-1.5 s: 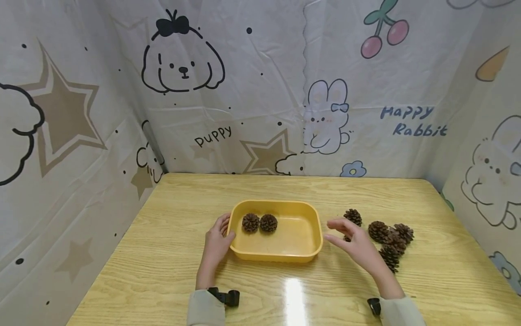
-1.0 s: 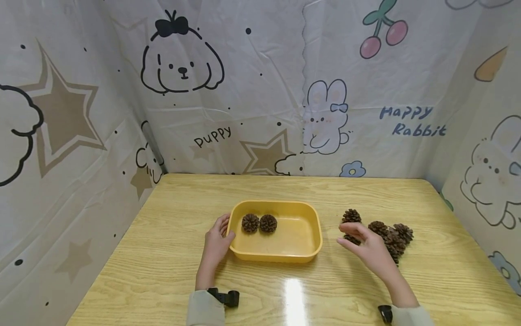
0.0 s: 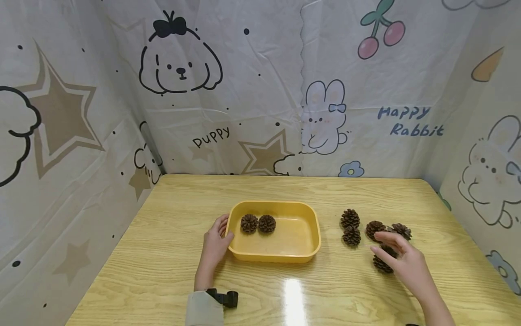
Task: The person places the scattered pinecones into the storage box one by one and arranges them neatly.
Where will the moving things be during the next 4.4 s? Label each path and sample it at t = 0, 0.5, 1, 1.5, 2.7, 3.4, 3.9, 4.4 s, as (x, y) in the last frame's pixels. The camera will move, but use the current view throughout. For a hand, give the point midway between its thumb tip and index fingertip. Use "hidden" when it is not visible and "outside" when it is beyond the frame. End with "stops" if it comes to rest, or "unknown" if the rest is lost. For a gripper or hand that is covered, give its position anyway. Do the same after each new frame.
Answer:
dark brown pinecone: (383, 261) (383, 261) (385, 259) (384, 259) (374, 253) (365, 246) (353, 238) (345, 233)
right hand: (369, 237) (384, 243) (382, 249) (382, 253) (375, 246) (367, 240) (358, 233) (348, 229)

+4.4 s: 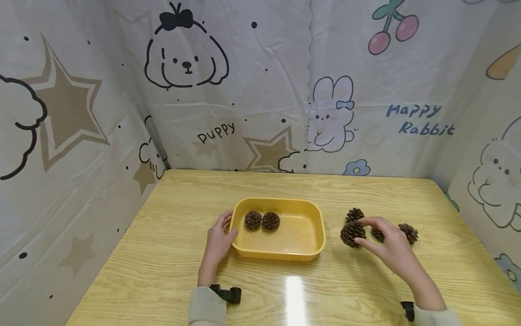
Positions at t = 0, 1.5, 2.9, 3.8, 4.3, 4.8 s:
dark brown pinecone: (353, 234) (314, 221) (294, 219) (289, 218) stops
right hand: (354, 229) (316, 216) (293, 215) (285, 214) stops

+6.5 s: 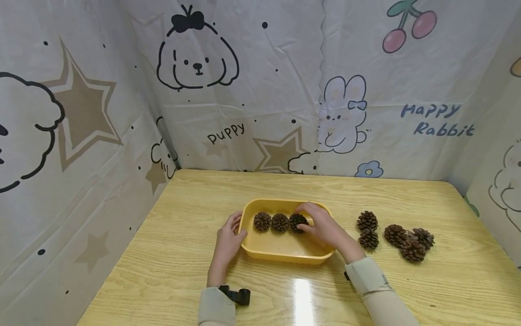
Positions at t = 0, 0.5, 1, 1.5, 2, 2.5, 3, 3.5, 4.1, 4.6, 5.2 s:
right hand: (294, 218) (295, 218) (304, 216) (316, 215) (331, 218) (349, 221) (371, 228) (392, 235) (405, 243) stops

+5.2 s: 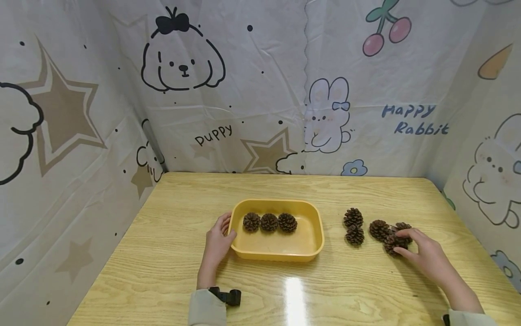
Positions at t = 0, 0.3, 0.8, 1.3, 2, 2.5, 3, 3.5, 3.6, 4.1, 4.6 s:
round brown pinecone: (395, 244) (395, 243) (394, 243) (393, 243) (385, 239) (375, 236) (365, 233) (355, 228) (353, 227) (342, 222) (333, 220)
right hand: (390, 241) (391, 240) (391, 240) (389, 239) (382, 235) (374, 231) (364, 229) (354, 224) (353, 223) (342, 218) (334, 216)

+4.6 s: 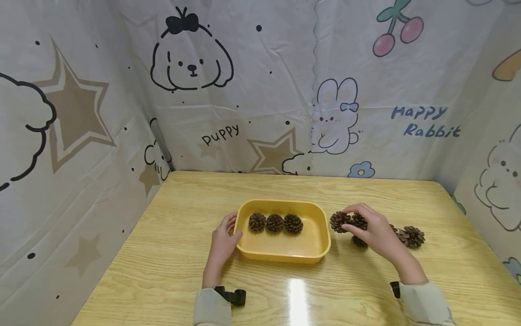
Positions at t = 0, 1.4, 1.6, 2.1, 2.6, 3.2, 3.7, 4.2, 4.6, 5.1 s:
round brown pinecone: (340, 222) (315, 221) (314, 222) (312, 224) stops
right hand: (341, 218) (313, 217) (312, 218) (310, 220) (308, 219) (309, 221) (308, 221) (309, 219) (316, 216) (332, 215)

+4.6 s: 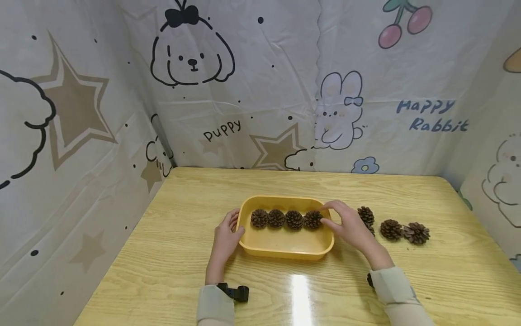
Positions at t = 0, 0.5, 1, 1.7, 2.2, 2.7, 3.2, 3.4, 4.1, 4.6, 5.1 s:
right hand: (319, 213) (336, 212) (354, 212) (380, 215) (399, 219) (408, 222) (413, 225) (413, 227) stops

